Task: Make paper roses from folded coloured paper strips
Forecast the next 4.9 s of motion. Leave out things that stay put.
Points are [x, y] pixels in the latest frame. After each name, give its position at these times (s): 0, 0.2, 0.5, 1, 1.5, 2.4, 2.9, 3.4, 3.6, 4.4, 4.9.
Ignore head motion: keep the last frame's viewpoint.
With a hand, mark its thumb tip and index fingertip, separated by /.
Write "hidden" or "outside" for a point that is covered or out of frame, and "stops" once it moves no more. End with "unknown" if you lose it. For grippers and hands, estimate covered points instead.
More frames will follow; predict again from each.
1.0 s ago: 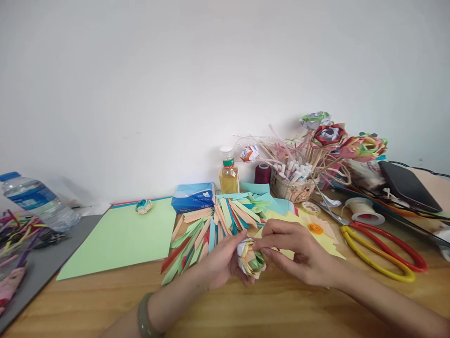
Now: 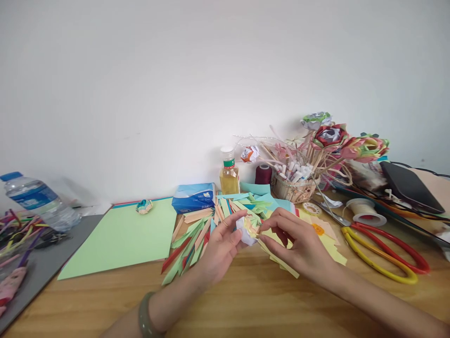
white, yellow and green paper rose: [249, 229] [249, 229] [249, 230] [251, 231] [250, 244] [251, 245] [247, 229] [249, 231] [249, 232] [249, 234] [250, 236]
left hand: [242, 229]/[246, 213] [244, 231]/[246, 213] [245, 235]/[241, 210] [246, 238]/[250, 213] [239, 220]/[255, 237] [247, 235]/[256, 228] [246, 237]/[247, 214] [246, 244]/[256, 224] [246, 246]/[256, 228] [246, 247]/[252, 226] [248, 250]/[255, 230]
right hand: [263, 234]/[260, 233] [264, 233]/[260, 230] [265, 232]/[261, 231] [274, 239]/[266, 240] [268, 255]/[263, 255] [273, 242]/[261, 241] [259, 226]/[260, 233] [260, 229]/[259, 234] [258, 228]/[260, 235] [258, 228]/[256, 235] [257, 233]/[262, 242]

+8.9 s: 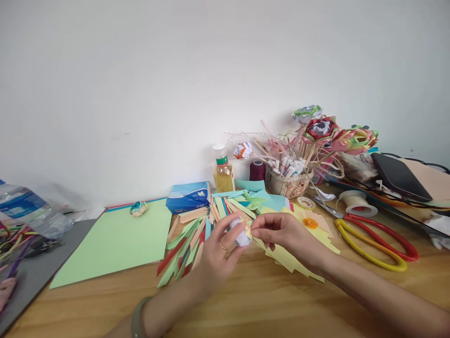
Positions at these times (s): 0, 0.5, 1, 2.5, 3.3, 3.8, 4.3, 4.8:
white, yellow and green paper rose: [242, 232] [243, 234] [243, 233] [245, 237] [243, 233] [243, 233] [243, 237] [244, 246]
left hand: [239, 244]/[246, 224] [238, 243]/[248, 226] [244, 246]/[243, 221] [240, 247]/[249, 226] [240, 244]/[247, 222] [244, 247]/[245, 219] [231, 223]/[248, 220] [235, 223]/[256, 232]
right hand: [249, 233]/[252, 235] [250, 233]/[253, 238] [250, 231]/[250, 239] [249, 241]/[257, 246] [250, 235]/[252, 241] [248, 236]/[251, 239] [254, 227]/[250, 228] [254, 235]/[250, 240]

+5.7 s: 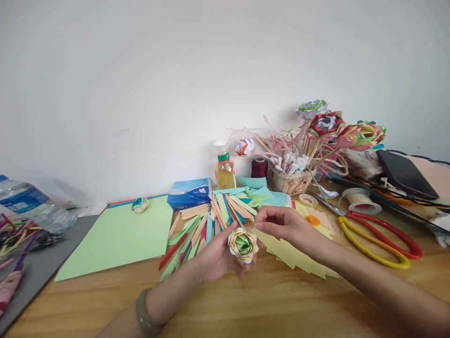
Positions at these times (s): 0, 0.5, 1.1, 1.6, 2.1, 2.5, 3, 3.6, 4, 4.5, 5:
white, yellow and green paper rose: [243, 245] [244, 224] [244, 226] [245, 226] [244, 226] [243, 225] [242, 225] [244, 226] [242, 225] [244, 228] [245, 228]
left hand: [236, 220]/[259, 245] [234, 220]/[241, 210] [246, 240]/[241, 217] [247, 241]/[241, 220] [247, 242]/[240, 220] [245, 240]/[238, 217] [247, 242]/[238, 215] [247, 243]/[239, 216] [247, 240]/[238, 215] [248, 245]/[240, 221] [248, 245]/[240, 222]
right hand: [253, 224]/[260, 232] [256, 224]/[257, 233] [259, 227]/[260, 235] [260, 227]/[260, 235] [263, 227]/[262, 234] [258, 224]/[256, 232] [255, 223]/[256, 235] [261, 230]/[259, 238] [255, 225]/[253, 233] [253, 233]/[259, 238] [253, 228]/[257, 240]

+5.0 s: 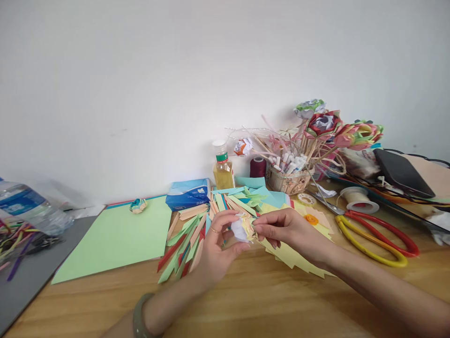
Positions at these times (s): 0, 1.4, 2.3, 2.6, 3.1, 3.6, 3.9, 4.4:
white, yellow and green paper rose: [243, 228] [246, 234] [244, 230] [246, 231] [245, 230] [247, 241] stops
left hand: [247, 245]/[239, 222] [252, 251]/[244, 227] [250, 245]/[241, 223] [251, 247]/[243, 223] [236, 225]/[246, 216] [237, 224]/[253, 232] [235, 220]/[257, 226] [233, 219]/[256, 228]
right hand: [252, 227]/[255, 240] [249, 238]/[262, 240] [252, 231]/[255, 237] [248, 236]/[259, 240] [256, 229]/[252, 228] [254, 234]/[255, 243] [272, 227]/[261, 233] [275, 228]/[252, 234]

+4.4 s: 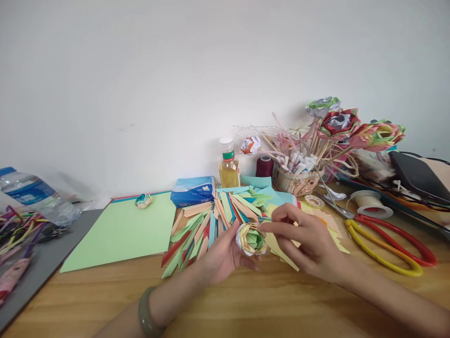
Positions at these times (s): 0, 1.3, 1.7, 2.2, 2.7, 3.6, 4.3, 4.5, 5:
white, yellow and green paper rose: [251, 239] [254, 235] [252, 232] [255, 238] [254, 237] [251, 228] [252, 231] [254, 247] [244, 226]
left hand: [238, 219]/[262, 229] [242, 227]/[254, 218] [239, 225]/[252, 217] [238, 222]/[258, 222] [242, 229]/[254, 220] [255, 244]/[250, 213] [242, 224]/[254, 211] [250, 230]/[262, 224] [237, 225]/[245, 209]
right hand: [283, 230]/[259, 234] [271, 232]/[260, 231] [273, 230]/[261, 230] [281, 243]/[265, 244] [267, 233]/[264, 235] [268, 232]/[262, 231] [268, 233]/[263, 238] [268, 250]/[266, 258] [257, 232]/[257, 243]

